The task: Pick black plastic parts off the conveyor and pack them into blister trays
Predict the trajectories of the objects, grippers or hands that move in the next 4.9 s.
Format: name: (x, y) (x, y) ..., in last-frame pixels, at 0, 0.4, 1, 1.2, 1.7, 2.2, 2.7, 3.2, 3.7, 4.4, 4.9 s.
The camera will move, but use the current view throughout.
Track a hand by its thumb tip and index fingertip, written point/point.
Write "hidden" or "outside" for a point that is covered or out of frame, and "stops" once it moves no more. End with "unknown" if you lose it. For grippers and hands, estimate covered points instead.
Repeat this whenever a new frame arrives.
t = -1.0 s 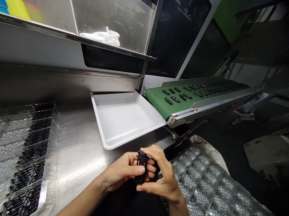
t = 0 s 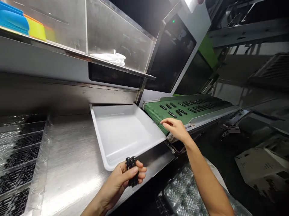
first stack of black plastic parts: (132, 171) (146, 183) (144, 187) (147, 189) (144, 175) (136, 167) (150, 188) (147, 189) (138, 172) (134, 166) (142, 184)
left hand: (141, 167)/(142, 165) (157, 192)/(158, 182) (153, 185)/(155, 179) (154, 186)/(157, 180) (151, 172)/(151, 168) (145, 164)/(145, 160) (158, 184)/(160, 179) (154, 186)/(158, 178) (144, 168)/(147, 166) (143, 163)/(144, 158) (153, 183)/(154, 177)
right hand: (163, 126)/(160, 127) (160, 175)/(155, 174) (152, 214)/(152, 166) outside/(149, 168) (160, 136)/(157, 127) (166, 138)/(161, 140) (155, 207)/(150, 171) (150, 215)/(151, 164) (156, 125)/(154, 120) (149, 162)/(145, 153) (154, 208)/(156, 173)

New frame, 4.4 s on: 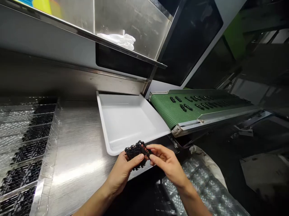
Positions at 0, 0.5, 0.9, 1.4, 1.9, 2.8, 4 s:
first stack of black plastic parts: (135, 155) (141, 173) (145, 176) (145, 172) (146, 173) (139, 158) (145, 183)
left hand: (145, 153)/(146, 148) (153, 174)/(155, 168) (155, 178)/(157, 166) (157, 181)/(157, 172) (160, 183)/(158, 176) (150, 156)/(149, 151) (156, 183)/(158, 173)
right hand: (151, 153)/(148, 144) (152, 197)/(157, 164) (149, 202)/(155, 160) (153, 178)/(151, 161) (150, 174)/(148, 167) (172, 137)/(167, 140) (153, 205)/(155, 163)

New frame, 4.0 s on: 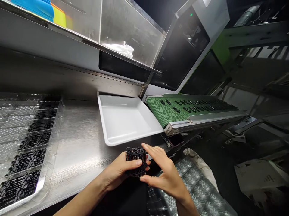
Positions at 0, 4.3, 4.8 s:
first stack of black plastic parts: (136, 162) (12, 99) hidden

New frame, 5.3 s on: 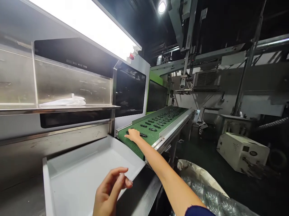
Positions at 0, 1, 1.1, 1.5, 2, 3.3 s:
second stack of black plastic parts: hidden (104, 164) (97, 165) (98, 201) hidden outside
left hand: (125, 173)/(128, 172) (99, 158)/(108, 150) (93, 159)/(103, 150) (101, 208)/(100, 213) unknown
right hand: (126, 134)/(128, 132) (133, 132)/(134, 130) (133, 132)/(135, 130) (126, 137)/(127, 135) (151, 210)/(149, 206) outside

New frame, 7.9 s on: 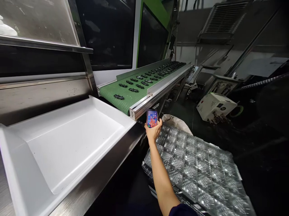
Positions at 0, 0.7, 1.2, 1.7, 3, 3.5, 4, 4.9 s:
second stack of black plastic parts: hidden hidden outside (56, 200) (65, 202) (66, 202) (62, 207) outside
right hand: (147, 123)/(160, 119) (137, 104)/(138, 99) (90, 128)/(92, 124) (77, 199)/(68, 180) outside/(68, 183) outside/(61, 179) outside/(57, 185) unknown

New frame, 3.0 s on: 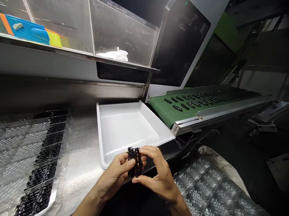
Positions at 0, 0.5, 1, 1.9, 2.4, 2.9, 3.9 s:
second stack of black plastic parts: (134, 162) (134, 162) (131, 164) (115, 161) (116, 169) (116, 176) (120, 167)
left hand: (136, 159)/(141, 153) (137, 160)/(143, 156) (136, 163)/(142, 159) (119, 170)/(128, 165) unknown
right hand: (133, 178)/(140, 151) (129, 185)/(136, 147) (127, 189)/(134, 149) unknown

